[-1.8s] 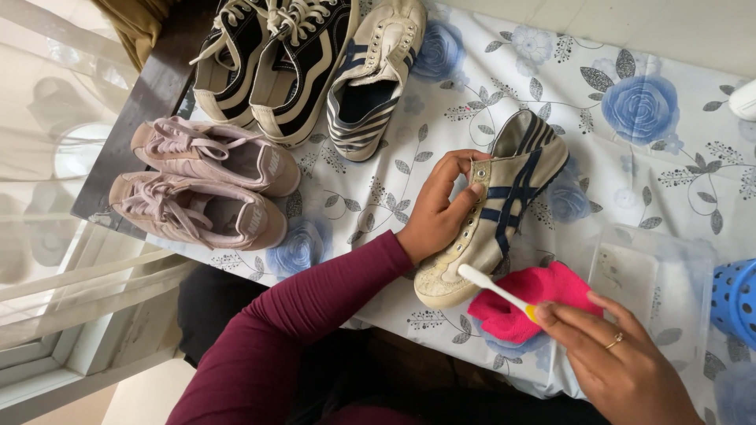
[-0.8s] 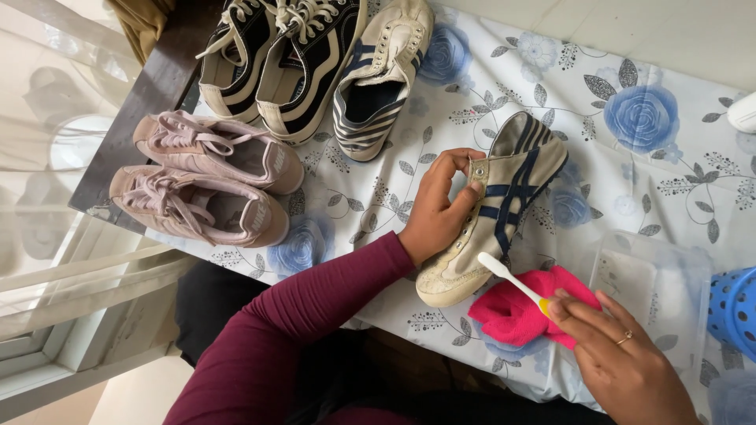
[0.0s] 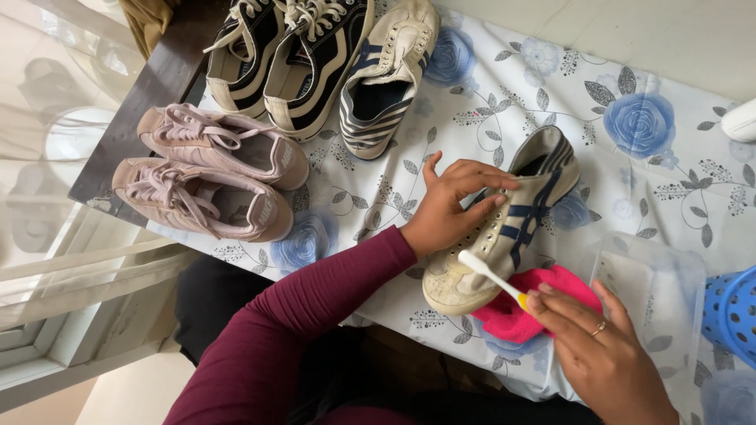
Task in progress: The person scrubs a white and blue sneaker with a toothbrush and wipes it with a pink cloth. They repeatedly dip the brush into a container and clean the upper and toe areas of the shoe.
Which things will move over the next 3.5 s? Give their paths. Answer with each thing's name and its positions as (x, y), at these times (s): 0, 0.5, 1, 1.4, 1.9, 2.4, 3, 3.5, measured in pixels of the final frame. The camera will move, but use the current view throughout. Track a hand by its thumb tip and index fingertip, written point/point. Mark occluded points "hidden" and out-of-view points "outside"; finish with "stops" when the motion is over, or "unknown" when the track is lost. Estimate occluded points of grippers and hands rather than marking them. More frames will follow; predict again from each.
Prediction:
white sneaker with blue stripes: (503, 222) (495, 216) (486, 217) (491, 220) (494, 227) stops
white and yellow toothbrush: (522, 301) (576, 283) (577, 290) (554, 300) (554, 296) (547, 319) (530, 323) (550, 318)
left hand: (505, 199)/(518, 189) (493, 191)/(500, 194) (463, 185)/(460, 179) (463, 187)/(459, 178) (510, 219)/(496, 198) (488, 222)/(515, 231) (498, 229)/(519, 234) (496, 230)/(518, 237)
right hand: (556, 324)/(529, 298) (616, 317)/(585, 287) (619, 325)/(586, 291) (594, 326)/(561, 301) (594, 323)/(560, 297) (593, 346)/(550, 320) (569, 345)/(536, 326) (595, 343)/(566, 319)

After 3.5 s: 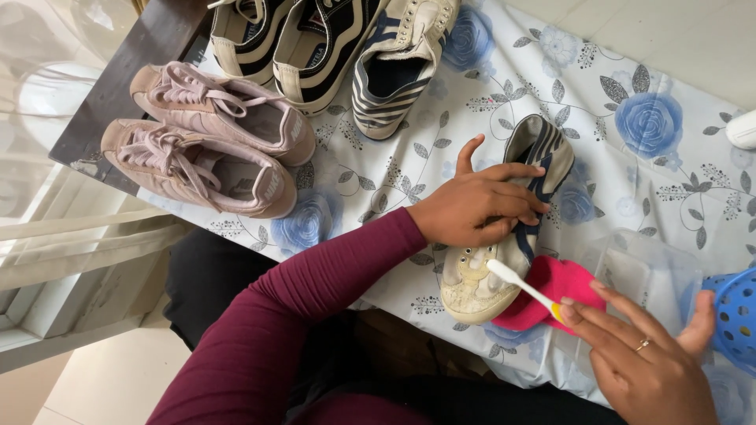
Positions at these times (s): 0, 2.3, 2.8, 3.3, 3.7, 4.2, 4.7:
white and yellow toothbrush: (555, 311) (562, 330) (541, 339) (543, 340) (559, 343) (534, 332) (547, 341)
left hand: (509, 220)/(529, 228) (520, 238)/(535, 241) (518, 244)/(525, 245) (517, 239)/(527, 241) stops
right hand: (598, 336)/(571, 311) (593, 378)/(569, 335) (590, 375)/(555, 334) (705, 334)/(575, 325) (735, 343)/(593, 321) (675, 322)/(568, 319) (669, 332)/(581, 321)

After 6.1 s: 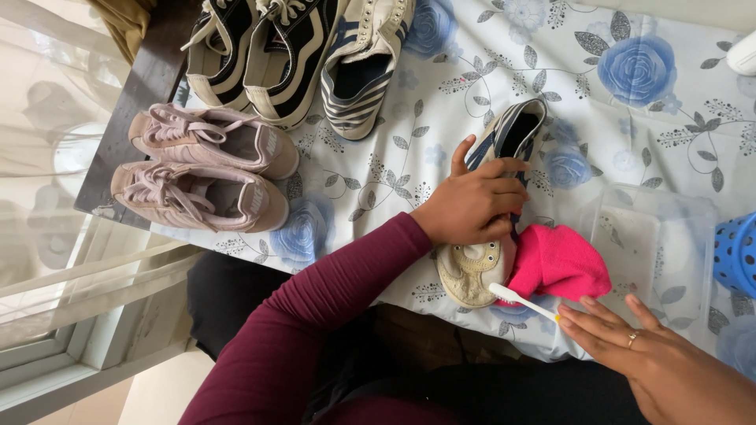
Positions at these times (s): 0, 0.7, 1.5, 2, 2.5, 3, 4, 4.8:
white and yellow toothbrush: (558, 319) (554, 312) (563, 287) (552, 304) (560, 290) (552, 306) (633, 281) (645, 288)
pink cloth: (556, 264) (556, 264) (556, 264) (556, 264) (556, 264) (556, 264) (556, 264) (519, 255)
right hand: (611, 383)/(559, 323) (617, 358)/(552, 316) (646, 340)/(556, 296) (619, 351)/(549, 304) (635, 345)/(547, 299) (596, 354)/(543, 308) (691, 345)/(646, 284) (505, 285)/(511, 263)

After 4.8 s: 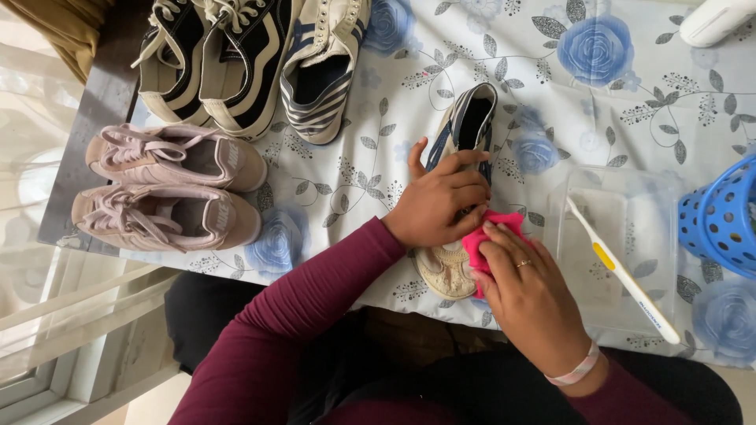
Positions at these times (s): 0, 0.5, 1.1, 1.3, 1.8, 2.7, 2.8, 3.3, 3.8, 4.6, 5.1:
pink cloth: (491, 244) (494, 261) (493, 265) (500, 264) (502, 266) (495, 267) (497, 273) (496, 274) (499, 277) (524, 275) (524, 275)
left hand: (486, 208)/(481, 208) (483, 203)/(473, 203) (483, 205)/(475, 205) (482, 206)/(474, 204) (483, 203)/(473, 204) (483, 201)/(473, 204) (481, 199)/(474, 203) (485, 201)/(501, 192) (485, 197)/(503, 167) (503, 249)/(501, 236) (547, 233)/(565, 225)
right hand: (478, 276)/(482, 254) (484, 288)/(464, 274) (462, 285)/(463, 291) (500, 284)/(479, 282) (513, 284)/(485, 270) (503, 287)/(473, 268) (511, 297)/(472, 282) (511, 295)/(473, 280) (491, 296)/(475, 281) (557, 247)/(553, 222) (614, 285)/(617, 255)

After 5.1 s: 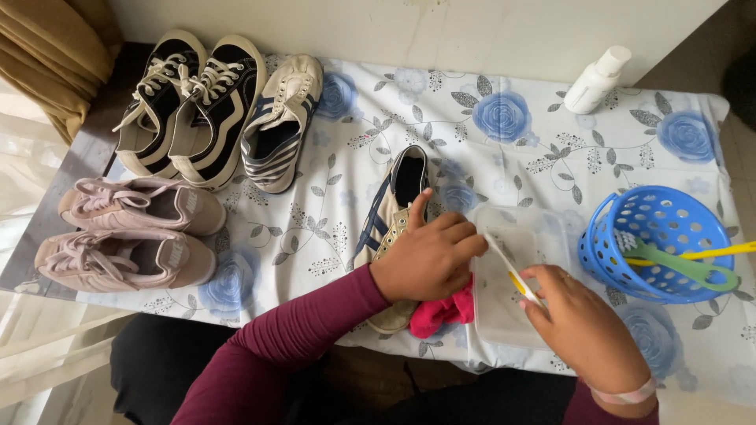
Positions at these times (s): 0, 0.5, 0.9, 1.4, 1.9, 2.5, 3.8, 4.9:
white and yellow toothbrush: (519, 282) (524, 270) (497, 270) (503, 271) (522, 275) (524, 265) (519, 260) (506, 269)
clear plastic container: (521, 279) (518, 270) (504, 256) stops
left hand: (459, 262)/(471, 254) (464, 259)/(474, 256) (459, 261)/(469, 232) (481, 280)/(467, 203) stops
right hand: (528, 308)/(527, 281) (541, 301)/(531, 273) (516, 301)/(499, 273) (512, 300)/(501, 271) (525, 296)/(513, 261) (534, 300)/(516, 258) (529, 305)/(517, 262) (526, 313)/(517, 264)

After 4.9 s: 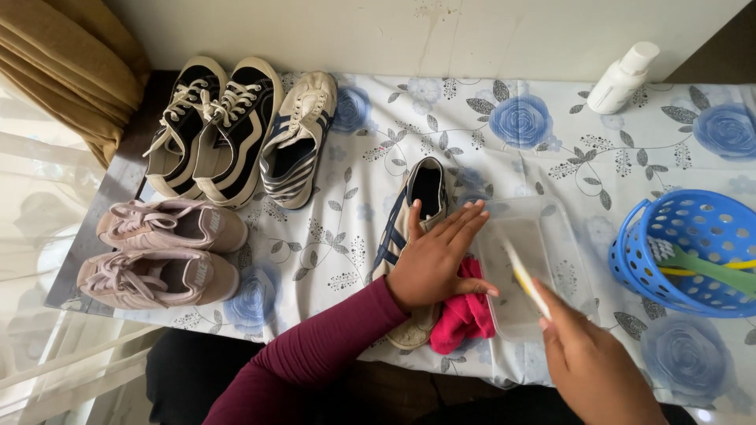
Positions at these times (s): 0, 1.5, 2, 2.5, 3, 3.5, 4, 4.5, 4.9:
white sneaker with blue stripes: (412, 251) (404, 254) (398, 262) (388, 263) (392, 260) stops
white and yellow toothbrush: (528, 284) (497, 274) (504, 277) (497, 255) (504, 256) (489, 249) (484, 251) (485, 249) (497, 250)
left hand: (496, 300)/(483, 215) (423, 237)/(412, 221) (424, 222)/(427, 224) (398, 217)/(415, 188) (408, 225)/(422, 211) (410, 216)/(421, 209) (409, 215)/(418, 207) stops
right hand: (551, 330)/(540, 279) (514, 310)/(506, 265) (516, 304)/(507, 270) (562, 261)/(495, 248) (553, 264)/(507, 252) (530, 255)/(491, 253) (522, 252)/(485, 250) (536, 256)/(490, 246) (551, 261)/(500, 248)

